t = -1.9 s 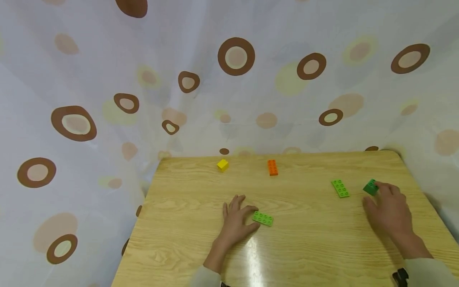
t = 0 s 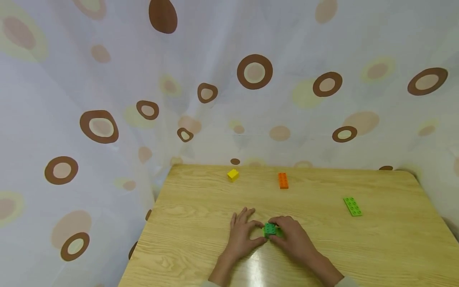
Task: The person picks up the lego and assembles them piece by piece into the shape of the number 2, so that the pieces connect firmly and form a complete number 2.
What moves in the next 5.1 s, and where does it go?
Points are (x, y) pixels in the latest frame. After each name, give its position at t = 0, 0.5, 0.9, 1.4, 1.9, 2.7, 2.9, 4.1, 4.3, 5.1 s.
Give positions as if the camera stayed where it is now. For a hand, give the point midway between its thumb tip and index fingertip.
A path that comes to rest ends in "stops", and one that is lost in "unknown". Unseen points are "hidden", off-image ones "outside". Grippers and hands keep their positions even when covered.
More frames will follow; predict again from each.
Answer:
light green flat lego plate: (353, 206) (353, 206) (353, 206) (353, 206) (353, 206) (353, 206) (353, 207) (280, 225) (278, 225) (272, 228)
right hand: (273, 226) (269, 227) (270, 227) (269, 227) (270, 227) (353, 199) (352, 204) (280, 222) (279, 222) (273, 226)

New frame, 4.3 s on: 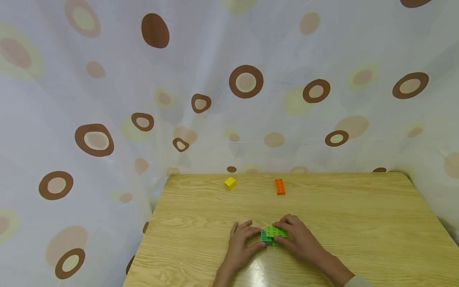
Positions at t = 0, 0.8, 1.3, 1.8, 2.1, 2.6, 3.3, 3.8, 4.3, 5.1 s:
light green flat lego plate: (276, 231) (270, 234) (271, 235) (270, 235) (271, 236) (271, 235) (272, 235) (272, 235) (272, 237) (268, 240)
right hand: (277, 228) (271, 232) (272, 232) (272, 232) (272, 233) (272, 233) (271, 232) (272, 212) (250, 186) (238, 183)

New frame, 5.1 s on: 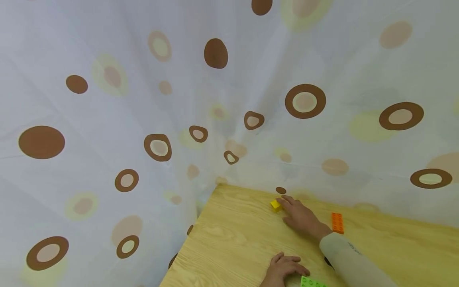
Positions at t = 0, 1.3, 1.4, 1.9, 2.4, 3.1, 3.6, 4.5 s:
yellow square lego brick: (275, 205) (313, 237) (321, 244) (341, 283) outside outside stops
left hand: (309, 275) (312, 278) (314, 280) stops
right hand: (284, 205) (315, 232) (324, 239) (343, 278) (336, 278) (324, 281) stops

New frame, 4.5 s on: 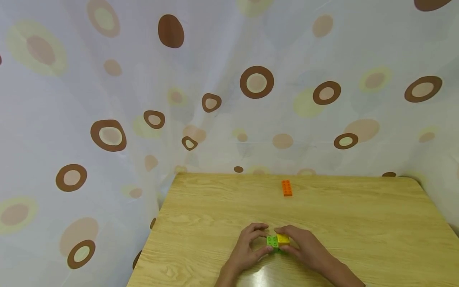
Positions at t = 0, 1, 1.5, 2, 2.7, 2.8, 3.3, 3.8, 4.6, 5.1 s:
orange flat lego plate: (287, 188) (287, 188) (287, 188) (287, 188) (287, 188) (287, 188) (287, 188) (287, 188) (289, 189) (298, 209)
right hand: (281, 235) (280, 236) (281, 236) (280, 236) (283, 227) (284, 227) (286, 225) (301, 195) (293, 190) (300, 209)

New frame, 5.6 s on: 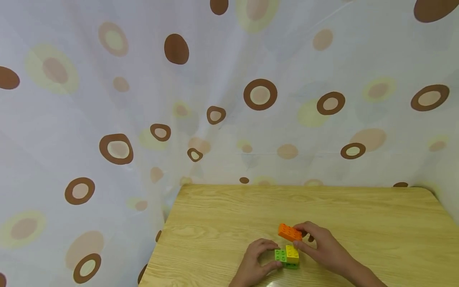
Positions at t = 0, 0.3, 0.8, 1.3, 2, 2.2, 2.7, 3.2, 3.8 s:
light green flat lego plate: (290, 266) (290, 266) (290, 266) (289, 267) (289, 266) (289, 266) (288, 266) (293, 279) (299, 283)
light green flat lego plate: (283, 256) (282, 255) (284, 258) (284, 260) (284, 259) (284, 260) (284, 259) (290, 261) (298, 263)
yellow square lego brick: (293, 254) (292, 258) hidden hidden hidden hidden hidden (296, 258) (304, 255)
orange flat lego plate: (290, 233) (285, 242) (285, 247) (286, 247) (286, 248) (286, 248) (286, 248) (291, 244) (298, 242)
right hand: (295, 232) (290, 239) (291, 244) (290, 244) (291, 245) (290, 245) (291, 243) (298, 239) (304, 238)

